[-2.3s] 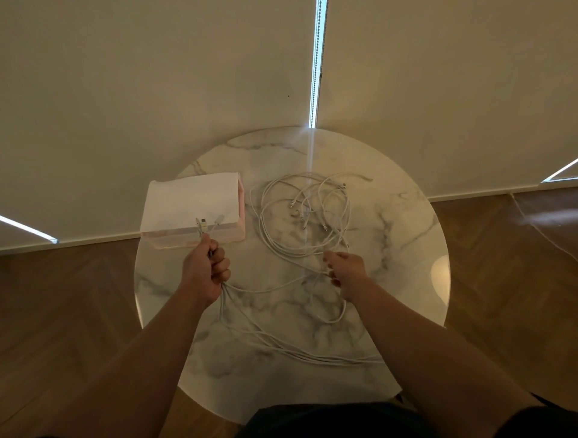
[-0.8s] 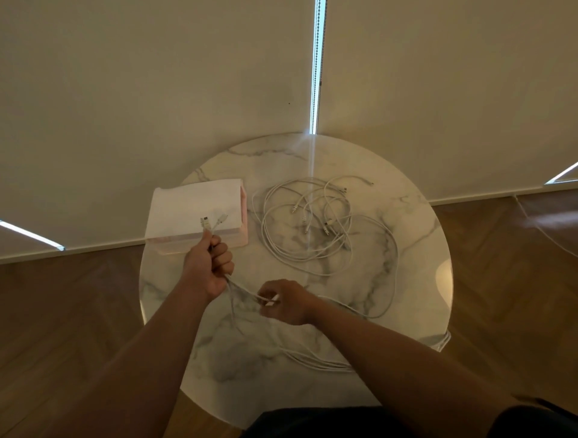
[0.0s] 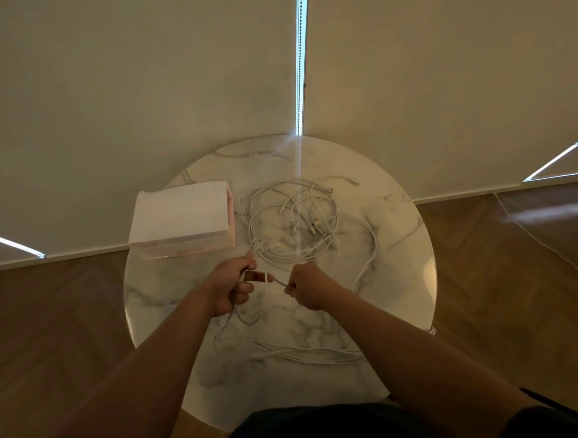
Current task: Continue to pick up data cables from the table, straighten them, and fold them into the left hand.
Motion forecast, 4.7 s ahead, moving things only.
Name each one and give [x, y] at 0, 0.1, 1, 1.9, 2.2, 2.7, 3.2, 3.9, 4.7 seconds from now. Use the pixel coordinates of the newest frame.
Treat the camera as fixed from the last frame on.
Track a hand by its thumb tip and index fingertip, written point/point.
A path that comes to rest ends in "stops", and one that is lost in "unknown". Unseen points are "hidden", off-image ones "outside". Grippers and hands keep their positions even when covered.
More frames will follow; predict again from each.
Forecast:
bundle of white data cables: [248, 321] [248, 323] [237, 323] [247, 338] [252, 339] [254, 338] [261, 342] [264, 343] [260, 301]
left hand: [251, 252]/[249, 268] [251, 255]/[249, 271] [196, 243]/[200, 245] [229, 252]/[232, 269] [229, 250]/[230, 264] [229, 248]/[228, 264] [232, 250]/[232, 265] [241, 251]/[240, 267] [239, 195]/[244, 218]
right hand: [285, 286]/[296, 288] [284, 288]/[293, 288] [360, 257]/[362, 264] [355, 329]/[359, 318] [320, 314]/[320, 306] [342, 323]/[337, 305] [378, 291]/[376, 288] [377, 288]/[379, 275] [278, 233]/[268, 214]

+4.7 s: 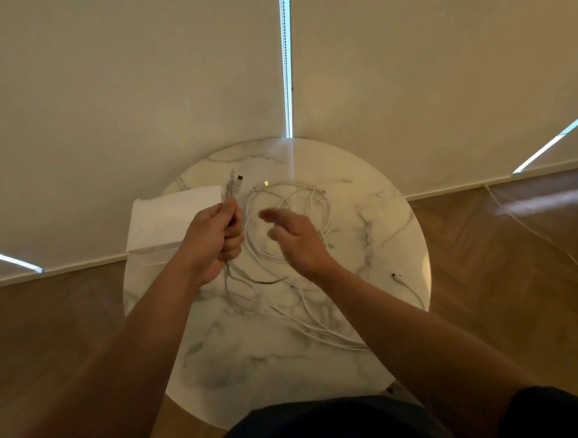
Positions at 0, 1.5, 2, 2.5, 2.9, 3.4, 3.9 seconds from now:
bundle of white data cables: [257, 298] [268, 315] [266, 315] [249, 294] [251, 310] [251, 333] [246, 331]
left hand: [232, 197]/[238, 219] [285, 260]/[279, 280] [233, 228]/[230, 247] [178, 243]/[183, 250] [177, 269]/[181, 271] [214, 264]/[223, 271] [226, 264]/[241, 271]
right hand: [272, 231]/[261, 214] [296, 283]/[311, 290] [349, 331]/[334, 286] [271, 309]/[298, 320] [319, 323]/[327, 335] [257, 248]/[268, 264] [228, 244]/[232, 251]

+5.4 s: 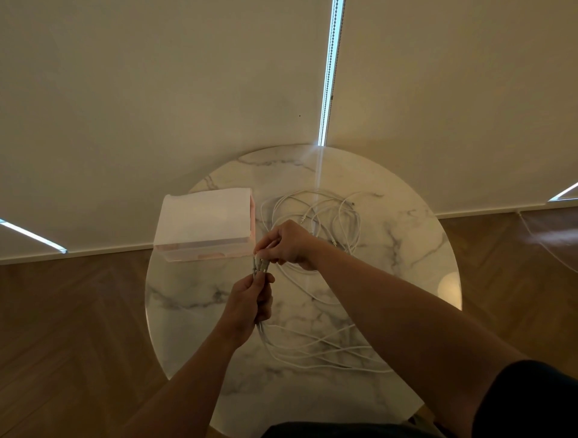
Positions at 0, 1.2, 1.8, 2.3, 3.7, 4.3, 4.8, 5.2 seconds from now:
bundle of white data cables: [269, 343] [269, 342] [269, 341] [271, 343] [268, 339] [276, 336] [279, 340] [280, 334]
white data cable: hidden hidden hidden hidden [340, 246] [278, 292] [288, 235] [267, 272]
left hand: [260, 272]/[273, 283] [260, 271]/[273, 280] [261, 268]/[277, 275] [264, 271]/[274, 281] [227, 271]/[236, 276] [266, 254]/[273, 266] [283, 268]/[287, 283] [240, 250]/[258, 262]
right hand: [260, 256]/[259, 254] [273, 252]/[273, 248] [267, 254]/[274, 253] [256, 249]/[261, 251] [343, 250]/[343, 259] [283, 299]/[281, 304] [292, 214]/[282, 223] [287, 263]/[281, 278]

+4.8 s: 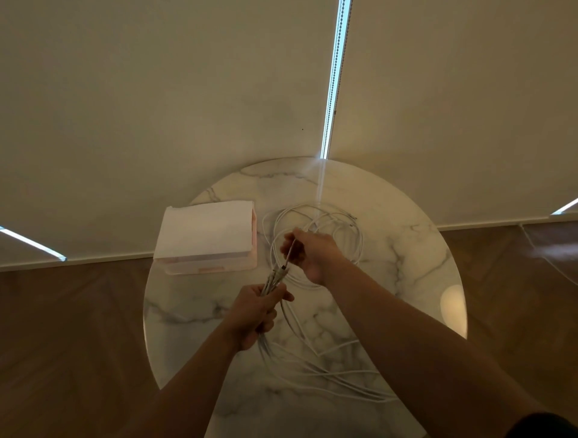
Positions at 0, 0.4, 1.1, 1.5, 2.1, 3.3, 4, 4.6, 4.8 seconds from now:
bundle of white data cables: [280, 361] [281, 354] [282, 353] [283, 351] [276, 336] [285, 359] [277, 379] [288, 388] [284, 394]
white data cable: [291, 251] [269, 289] [265, 287] [269, 292] [299, 319] [312, 294] [338, 251] [322, 257] [313, 274]
left hand: [285, 285]/[289, 300] [242, 266]/[260, 279] [255, 265]/[269, 285] [245, 262]/[254, 278] [208, 274]/[214, 282] [251, 271]/[250, 289] [240, 284]/[230, 306] [249, 297]/[244, 316] [257, 304]/[249, 325]
right hand: [295, 229]/[285, 238] [289, 280]/[284, 296] [268, 295]/[274, 316] [274, 318]/[289, 339] [319, 321]/[339, 343] [331, 300]/[341, 308] [377, 235]/[379, 233] [329, 243]/[339, 260] [318, 261]/[313, 269]

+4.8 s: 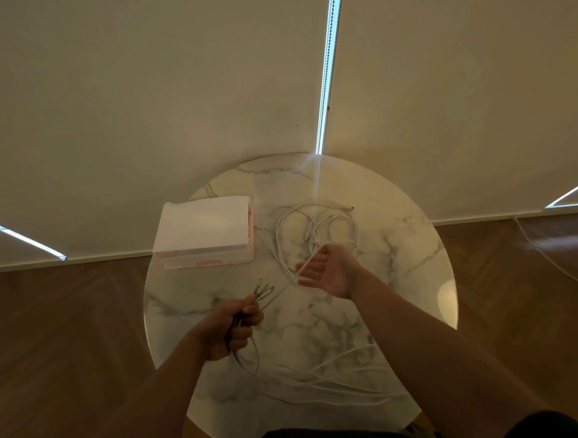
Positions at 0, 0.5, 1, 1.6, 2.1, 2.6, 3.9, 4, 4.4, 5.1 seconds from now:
bundle of white data cables: [280, 378] [277, 370] [281, 370] [284, 372] [282, 374] [282, 370] [283, 372] [282, 370] [284, 371] [274, 346]
white data cable: [307, 264] [349, 277] [362, 287] [383, 290] [355, 284] [362, 278] [376, 265] [369, 253] [403, 285] [315, 298]
left hand: [254, 294]/[246, 313] [237, 285]/[230, 302] [248, 290]/[238, 304] [255, 288]/[244, 302] [253, 289]/[242, 303] [255, 286]/[244, 301] [252, 285]/[242, 300] [253, 285]/[243, 299] [254, 283]/[244, 298] [232, 268]/[235, 287]
right hand: [313, 252]/[307, 260] [370, 240]/[357, 243] [347, 224]/[331, 222] [347, 239]/[342, 253] [353, 225]/[340, 219] [351, 220]/[346, 230] [354, 212]/[347, 218] [356, 202]/[353, 209] [419, 241]/[405, 248] [301, 296]/[306, 319]

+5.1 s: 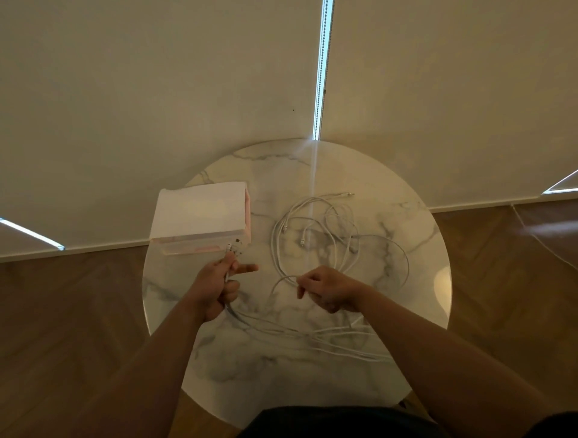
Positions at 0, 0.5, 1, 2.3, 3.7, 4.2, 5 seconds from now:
bundle of white data cables: [271, 327] [264, 319] [268, 325] [266, 342] [305, 306] [296, 273] [288, 263]
white data cable: [312, 280] [399, 284] [403, 286] [422, 295] [403, 272] [381, 283] hidden
left hand: [229, 252]/[232, 270] [235, 241]/[238, 256] [207, 252]/[207, 270] [238, 246]/[239, 266] [305, 276]/[301, 295] [257, 245]/[257, 261] [237, 240]/[237, 257]
right hand: [298, 279]/[302, 300] [265, 345]/[261, 290] [327, 341]/[348, 344] [345, 323]/[337, 301] [318, 302]/[326, 317] [353, 323]/[374, 332] [355, 316]/[371, 328]

